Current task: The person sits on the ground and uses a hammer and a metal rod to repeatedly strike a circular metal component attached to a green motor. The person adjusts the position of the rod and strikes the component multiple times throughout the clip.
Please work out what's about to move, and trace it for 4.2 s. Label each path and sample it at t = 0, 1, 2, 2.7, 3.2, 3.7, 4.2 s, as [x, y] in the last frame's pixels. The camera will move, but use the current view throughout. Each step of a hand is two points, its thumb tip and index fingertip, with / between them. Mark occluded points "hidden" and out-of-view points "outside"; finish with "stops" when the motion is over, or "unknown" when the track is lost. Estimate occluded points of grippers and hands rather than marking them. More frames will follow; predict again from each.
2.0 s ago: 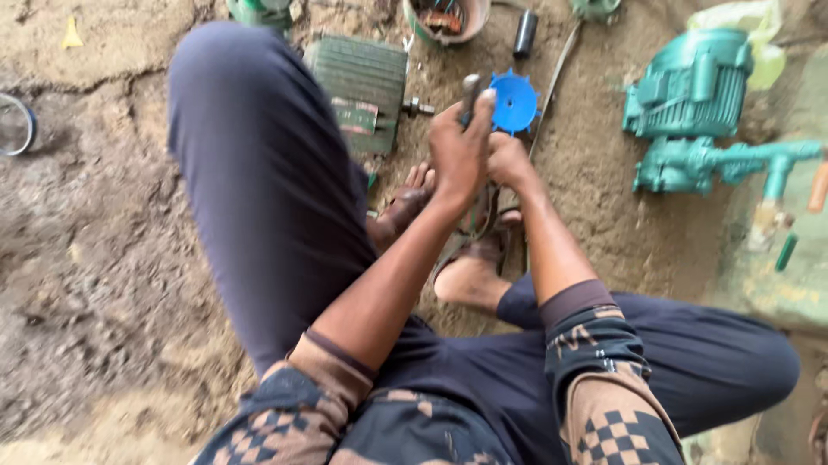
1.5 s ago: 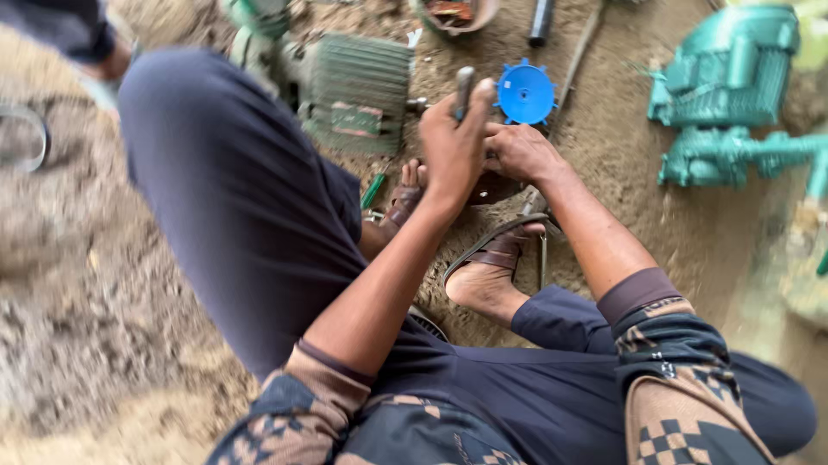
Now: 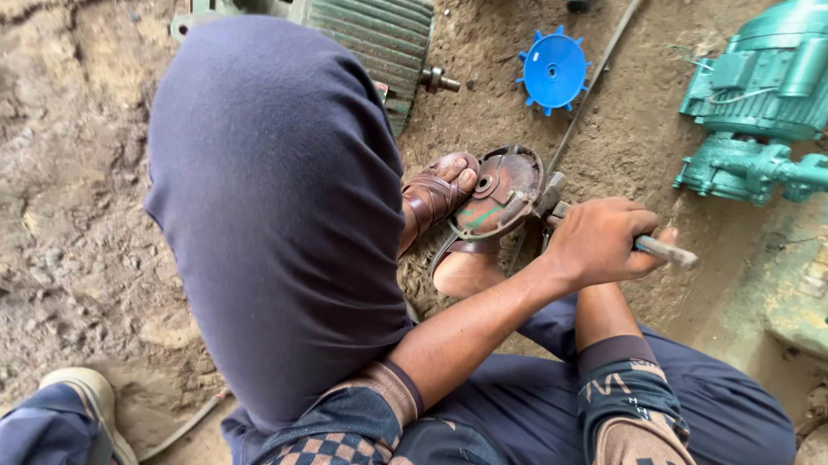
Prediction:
metal rod (chisel): [649, 245] [546, 142] [542, 145] [547, 142] [575, 165] [573, 156] [569, 165]
hammer: [554, 209] [559, 219] [558, 220] [557, 220] [608, 192] [733, 124] hidden
left hand: [675, 243]/[642, 243] [574, 139]/[559, 171] [569, 142]/[556, 175] [572, 140]/[557, 176] [601, 162]/[590, 172] [590, 148]/[577, 162] [585, 156]/[570, 173]
right hand: [564, 221]/[580, 213] [556, 229]/[574, 208] [563, 231]/[571, 216] [563, 230]/[571, 215] [561, 215]/[572, 210] [626, 163]/[666, 190] [624, 199]/[662, 209]

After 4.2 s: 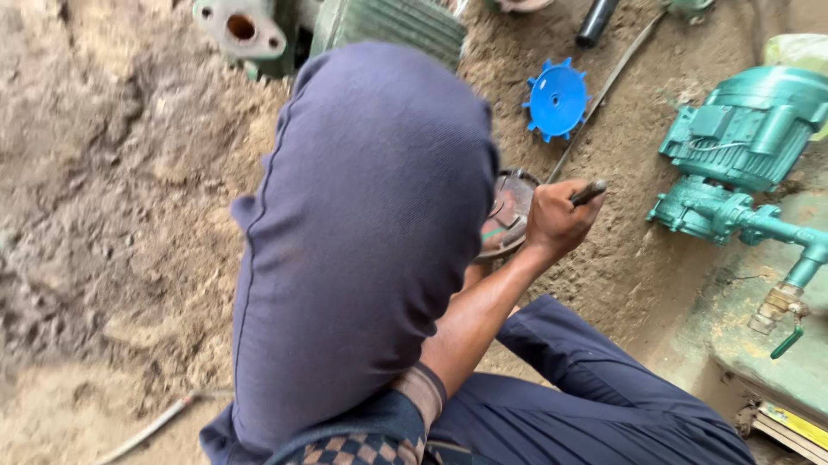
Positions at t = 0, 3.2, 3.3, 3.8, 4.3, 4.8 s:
metal rod (chisel): [583, 195] hidden [630, 237] [669, 250] [632, 219] [642, 224]
hammer: hidden hidden hidden [726, 340] [759, 374] [724, 384]
right hand: [648, 239]/[678, 250] [707, 304]/[701, 343] [696, 307]/[688, 345] [650, 329]/[640, 344] [704, 367]/[700, 388] [673, 373]/[673, 389]

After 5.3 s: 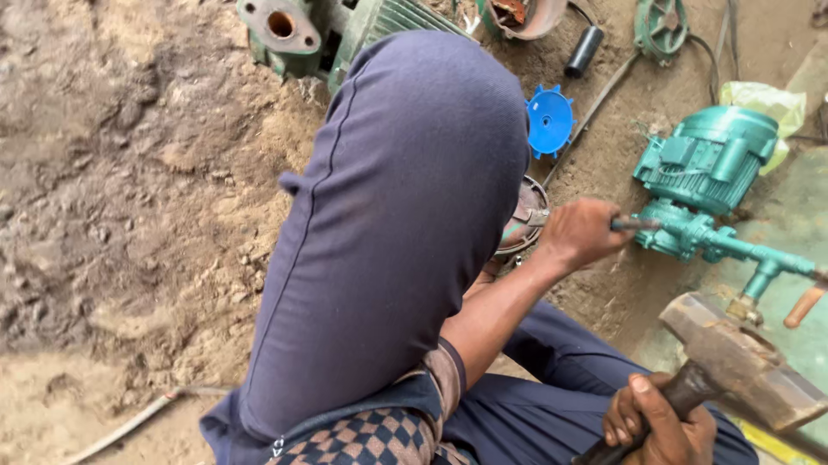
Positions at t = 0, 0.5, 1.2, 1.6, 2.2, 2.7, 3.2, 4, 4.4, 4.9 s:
metal rod (chisel): [626, 223] [554, 198] [551, 196] [559, 205] [567, 201] [671, 257] [644, 236] [625, 149] [617, 150] [638, 230]
hammer: [691, 385] [644, 416] [632, 438] [625, 446] [610, 419] [600, 398] [581, 385] [578, 227] [550, 245] [536, 312]
round rusty metal motor cover: [525, 216] [525, 216] [526, 255] [540, 263] [544, 254] [521, 221] stops
left hand: [627, 232]/[611, 231] [559, 235]/[543, 211] [554, 224]/[541, 201] [575, 233]/[557, 213] [579, 224]/[561, 208] [687, 265]/[664, 254] [660, 243]/[642, 243] [643, 147]/[615, 161] [640, 159]/[614, 165] [655, 236]/[642, 226]
right hand: [644, 383]/[641, 388] [604, 415]/[602, 435] [600, 436]/[596, 464] [596, 453]/outside [584, 426]/[581, 450] [584, 400]/[583, 427] [570, 389]/[567, 413] [557, 229]/[566, 240] [534, 250]/[536, 257] [545, 281]/[540, 286]

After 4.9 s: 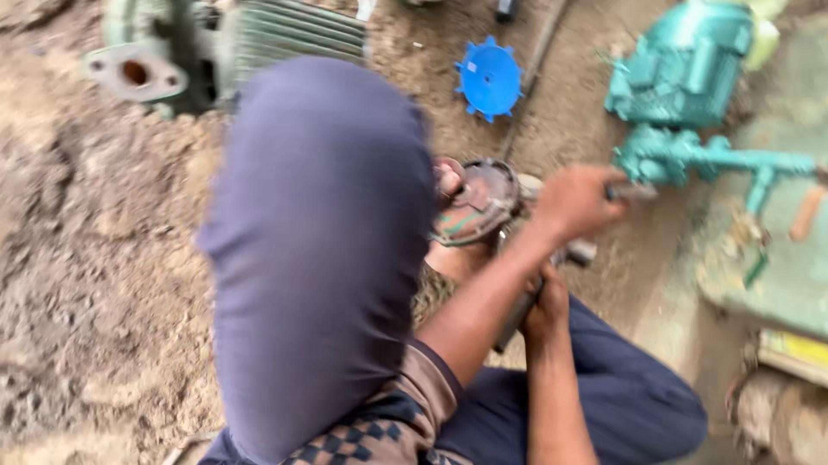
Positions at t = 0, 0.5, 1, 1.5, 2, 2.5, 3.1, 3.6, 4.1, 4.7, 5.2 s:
metal rod (chisel): [624, 192] [556, 139] [541, 143] [558, 168] [623, 208] [607, 207] [608, 208] [665, 239] [626, 186] [614, 176] [556, 129]
hammer: [533, 287] [522, 275] [520, 283] [528, 286] [735, 334] [715, 256] [748, 309] [776, 354] [711, 348] [691, 338] [660, 326]
left hand: [642, 198]/[628, 186] [589, 150]/[583, 153] [565, 145]/[551, 166] [583, 164]/[575, 178] [624, 207]/[610, 208] [613, 205]/[601, 208] [614, 210]/[598, 213] [672, 236]/[654, 236] [645, 187]/[618, 198] [629, 173]/[610, 191] [572, 141]/[558, 164]
right hand: [540, 252]/[535, 259] [529, 255]/[521, 268] [525, 255]/[519, 267] [536, 258]/[529, 271] [693, 318]/[688, 325] [669, 257]/[677, 275] [683, 315]/[702, 335] [706, 344]/[728, 369] [657, 354]/[673, 369] [640, 342]/[652, 355] [615, 334]/[633, 357]

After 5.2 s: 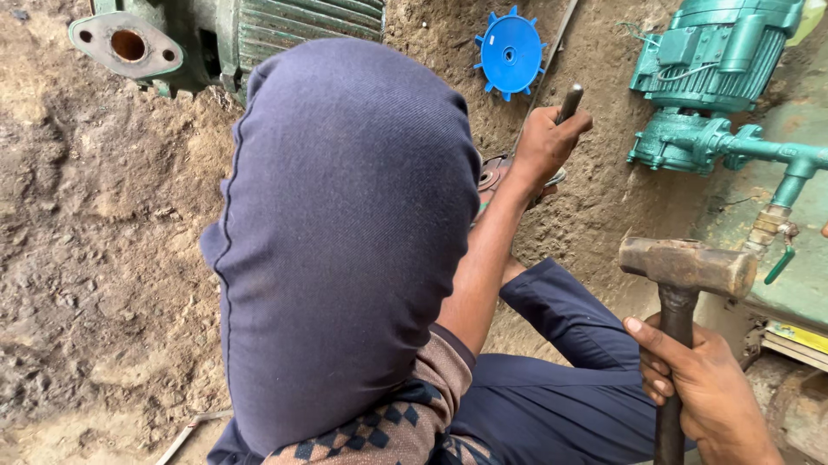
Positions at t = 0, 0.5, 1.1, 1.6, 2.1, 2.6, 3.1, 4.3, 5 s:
metal rod (chisel): [569, 106] [626, 176] [641, 188] [632, 174] [624, 189] [677, 167] [576, 181] [527, 215] [564, 160]
hammer: [677, 316] [698, 303] [760, 260] [719, 249] [750, 292] [601, 318] [584, 378] [572, 444] [565, 386]
round rusty metal motor cover: [493, 181] [493, 181] [493, 181] [493, 181] [493, 181] [493, 181] [527, 244] [508, 211] [504, 197]
left hand: [586, 120]/[571, 144] [632, 171]/[624, 171] [639, 188]/[624, 194] [635, 179]/[622, 184] [621, 180]/[612, 179] [681, 177]/[658, 173] [576, 205]/[564, 183] [532, 226]/[525, 211] [606, 178]/[555, 177]
right hand: [629, 325]/[648, 347] [648, 312]/[659, 327] [693, 262]/[705, 273] [678, 275]/[705, 290] [653, 283]/[663, 297] [574, 327]/[589, 341] [560, 376]/[563, 392] [560, 436]/[555, 445] [551, 387]/[550, 400]

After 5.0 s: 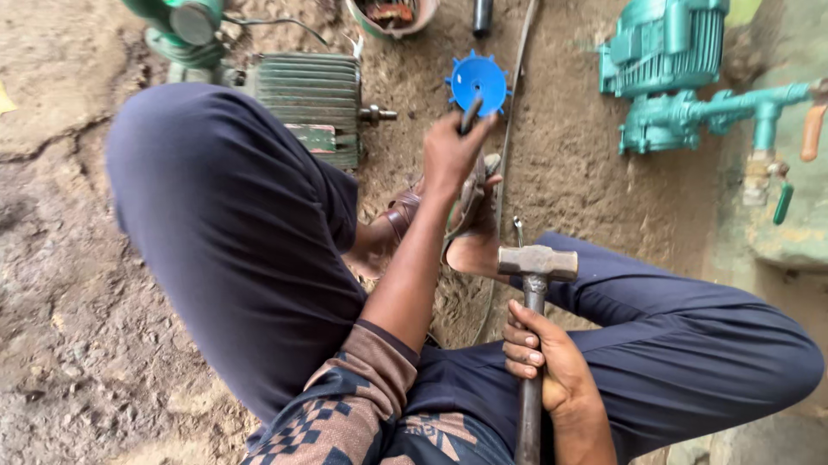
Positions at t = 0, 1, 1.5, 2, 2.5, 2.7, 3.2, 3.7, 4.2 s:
metal rod (chisel): [468, 118] [543, 150] [550, 151] [547, 156] [547, 154] [544, 155] [544, 140] [546, 147] [504, 169]
hammer: [533, 301] [540, 282] [596, 249] [674, 178] [708, 312] [648, 280] [717, 297] [672, 172] [560, 265]
left hand: [497, 116]/[473, 136] [554, 145]/[542, 155] [558, 145]/[547, 151] [553, 148]/[538, 158] [553, 148]/[539, 155] [551, 143]/[538, 154] [550, 139]/[541, 147] [548, 140]/[536, 151] [534, 154]/[525, 157]
right hand: [521, 306]/[523, 318] [533, 285]/[538, 301] [566, 255]/[577, 276] [622, 194]/[646, 217] [634, 224]/[652, 227] [613, 233]/[633, 228] [619, 231]/[636, 241] [598, 205]/[613, 204] [549, 282]/[561, 282]

